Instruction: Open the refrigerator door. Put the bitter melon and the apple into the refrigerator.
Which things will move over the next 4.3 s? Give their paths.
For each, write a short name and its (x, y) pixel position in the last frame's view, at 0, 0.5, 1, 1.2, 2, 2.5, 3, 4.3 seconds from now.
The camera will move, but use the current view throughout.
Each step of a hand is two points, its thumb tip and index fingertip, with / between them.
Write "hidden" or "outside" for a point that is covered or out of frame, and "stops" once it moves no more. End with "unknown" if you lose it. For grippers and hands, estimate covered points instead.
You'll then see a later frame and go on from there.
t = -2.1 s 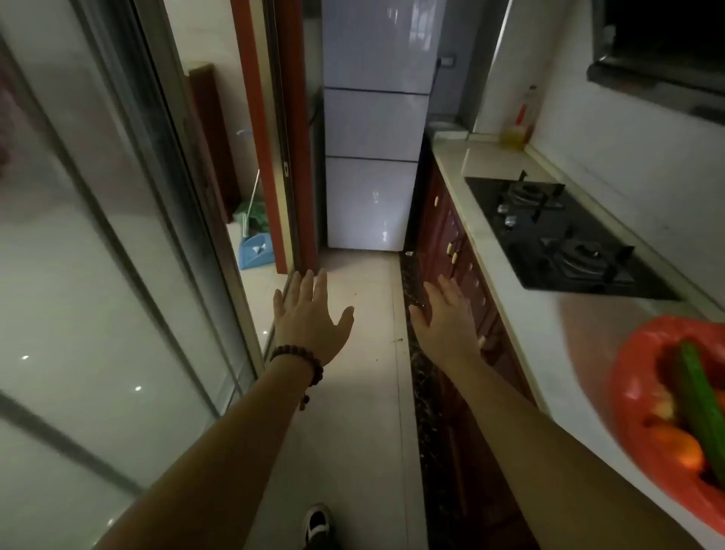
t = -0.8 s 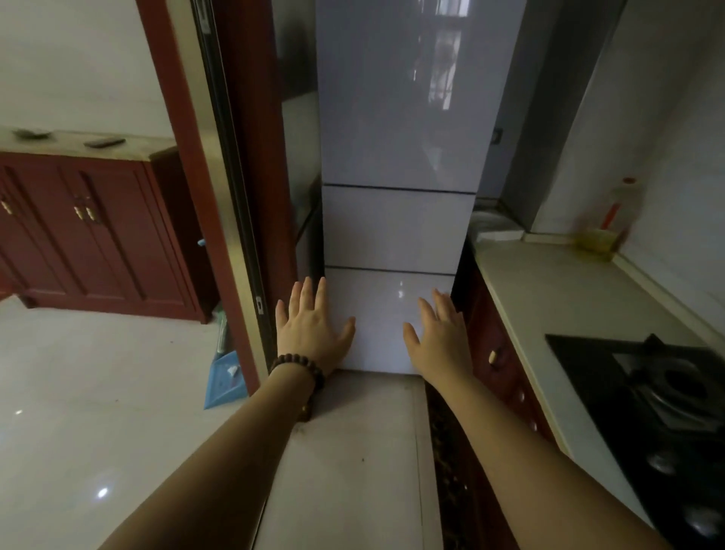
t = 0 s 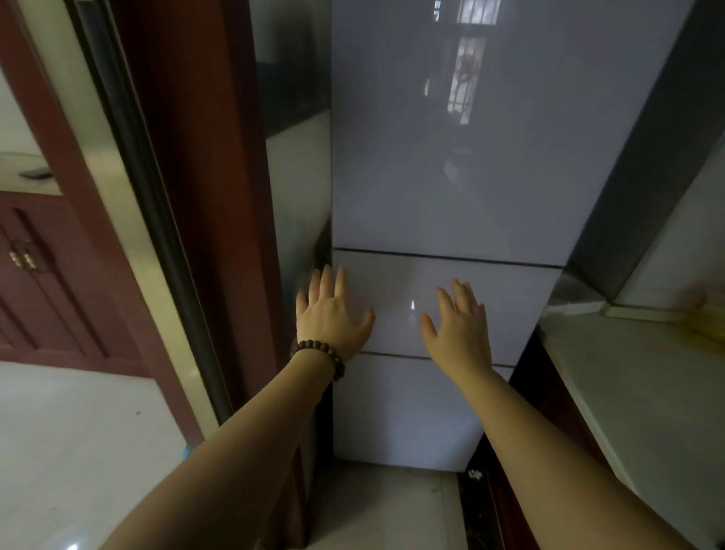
upper refrigerator door: (481, 125) (481, 125) (472, 115) (474, 115) (538, 123) (679, 125) outside outside
left hand: (370, 303)/(339, 260) (385, 233)/(350, 203) (371, 180)/(336, 184) (370, 186)/(335, 191) (435, 293)/(401, 269) (677, 426)/(636, 381) (684, 422)/(679, 325) outside
right hand: (424, 318)/(440, 293) (408, 258)/(420, 240) (431, 254)/(443, 236) (437, 266)/(450, 248) (562, 398)/(580, 359) outside outside outside

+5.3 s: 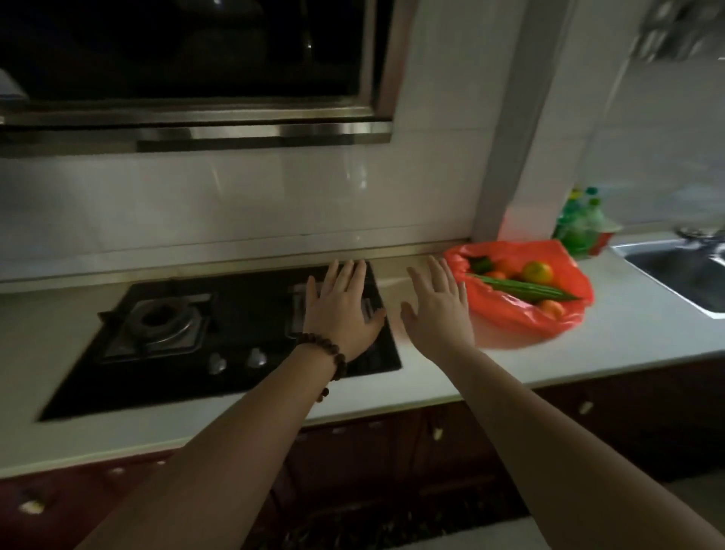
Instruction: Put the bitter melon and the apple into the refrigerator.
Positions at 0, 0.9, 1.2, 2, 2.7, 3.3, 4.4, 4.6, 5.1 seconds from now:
green bitter melon: (523, 288) (523, 288) (523, 288) (547, 275) (626, 286) (563, 253) (231, 510) outside outside
yellow apple: (537, 273) (537, 273) (537, 273) (537, 273) (537, 274) (507, 244) outside outside hidden
left hand: (385, 302)/(361, 256) (528, 278)/(507, 248) (497, 269)/(478, 245) (507, 252)/(492, 236) (557, 281)/(535, 256) (532, 248)/(503, 225) outside unknown
right hand: (404, 296)/(413, 258) (549, 292)/(551, 269) (510, 279)/(510, 257) (533, 273)/(536, 256) (604, 277)/(614, 262) (552, 252)/(553, 234) outside/(156, 510) outside outside

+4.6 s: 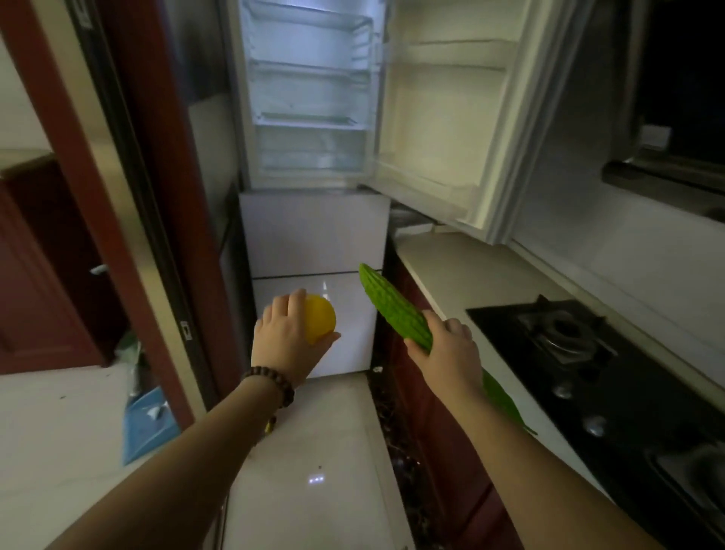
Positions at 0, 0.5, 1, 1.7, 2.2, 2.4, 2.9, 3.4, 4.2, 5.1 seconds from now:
green bitter melon: (439, 347) (391, 233) (346, 160) (331, 72) (329, 49) (321, 50) (312, 60) stops
yellow apple: (314, 318) (309, 222) (285, 152) (273, 81) (283, 48) (283, 45) (280, 46) (280, 43) (294, 97) (342, 110)
left hand: (338, 333)/(302, 291) (328, 229)/(299, 202) (299, 161)/(275, 136) (288, 91)/(267, 67) (296, 57)/(278, 33) (296, 53)/(277, 31) (293, 52)/(274, 35) (293, 49)/(273, 31) (305, 107)/(289, 89) (346, 110)/(337, 107)
right hand: (407, 338)/(424, 309) (366, 230)/(374, 212) (328, 158)/(334, 142) (314, 72)/(318, 58) (312, 53)/(316, 42) (309, 54)/(312, 47) (304, 64)/(304, 53) (293, 49)/(291, 33) (320, 121)/(326, 116) (329, 125)/(333, 128)

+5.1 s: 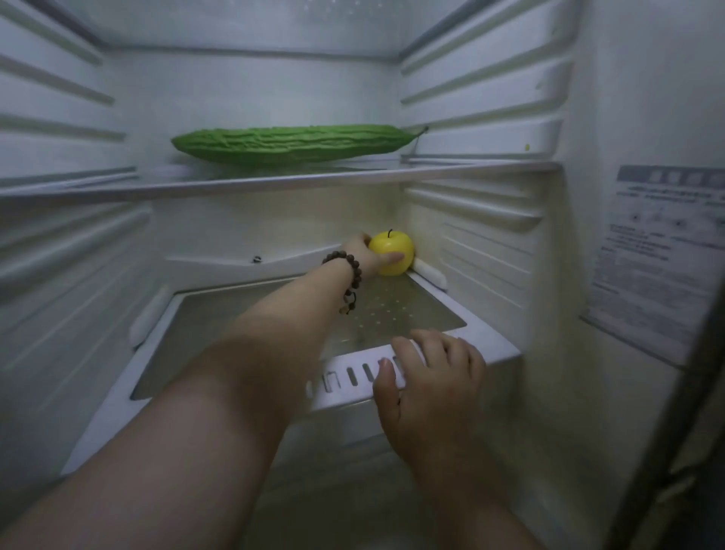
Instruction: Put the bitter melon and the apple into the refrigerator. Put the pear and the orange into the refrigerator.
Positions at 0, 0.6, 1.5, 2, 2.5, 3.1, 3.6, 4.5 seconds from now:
left hand: (404, 254)/(370, 239) (374, 244)/(347, 228) outside unknown
right hand: (389, 357)/(397, 345) (391, 355)/(398, 361) outside unknown

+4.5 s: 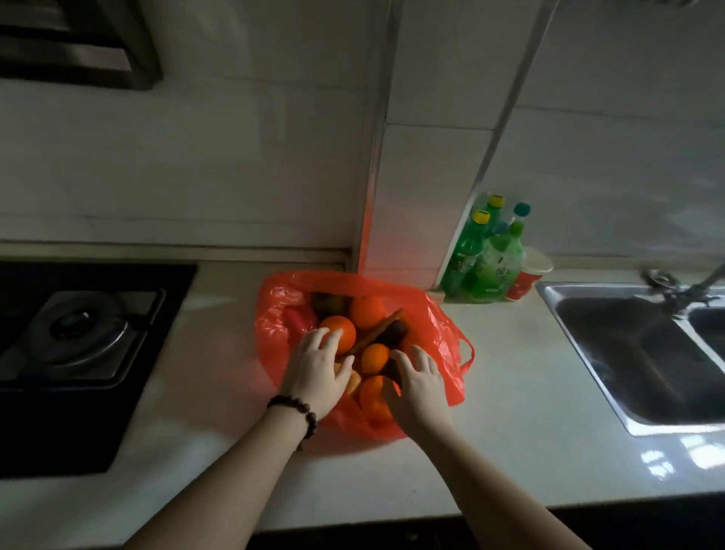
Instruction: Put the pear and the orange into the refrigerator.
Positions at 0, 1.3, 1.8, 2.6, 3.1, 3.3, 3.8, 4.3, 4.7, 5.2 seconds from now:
yellow-brown pear: (350, 380) (303, 334) outside hidden hidden hidden hidden hidden hidden hidden
orange: (379, 398) (345, 346) outside hidden hidden hidden hidden hidden hidden hidden
left hand: (350, 355)/(339, 328) (321, 351)/(279, 306) outside unknown
right hand: (383, 378)/(392, 347) (324, 367)/(349, 324) outside unknown

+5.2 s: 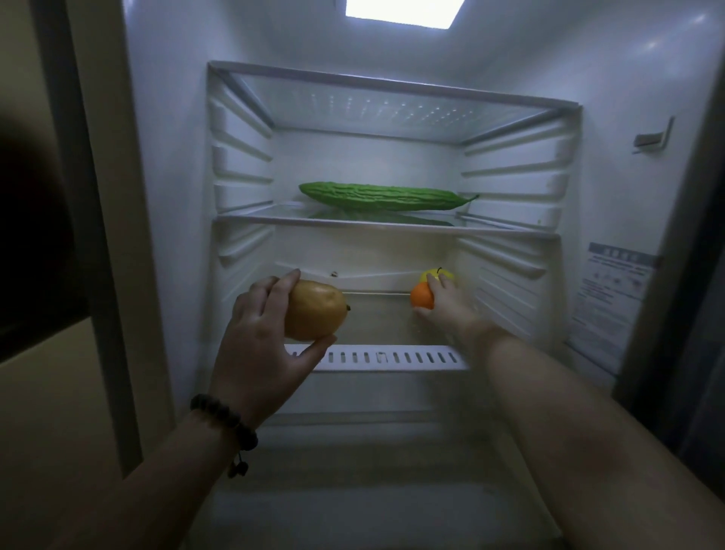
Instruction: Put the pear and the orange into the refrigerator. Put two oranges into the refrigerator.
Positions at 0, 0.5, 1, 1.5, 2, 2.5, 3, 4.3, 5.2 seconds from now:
yellow-brown pear: (314, 310) (322, 274) (407, 178) (484, 191) (482, 203) (482, 203) (482, 203) hidden hidden
left hand: (330, 342)/(299, 272) (348, 311)/(304, 227) (416, 208)/(398, 143) (487, 211)/(469, 174) (478, 207)/(468, 166) (443, 199)/(423, 159) (448, 457)/(407, 341) unknown
right hand: (413, 308)/(430, 275) (414, 243)/(437, 231) (470, 238)/(469, 223) (467, 243)/(467, 228) (469, 245)/(467, 225) (475, 257)/(472, 209) (524, 450)/(523, 361) unknown

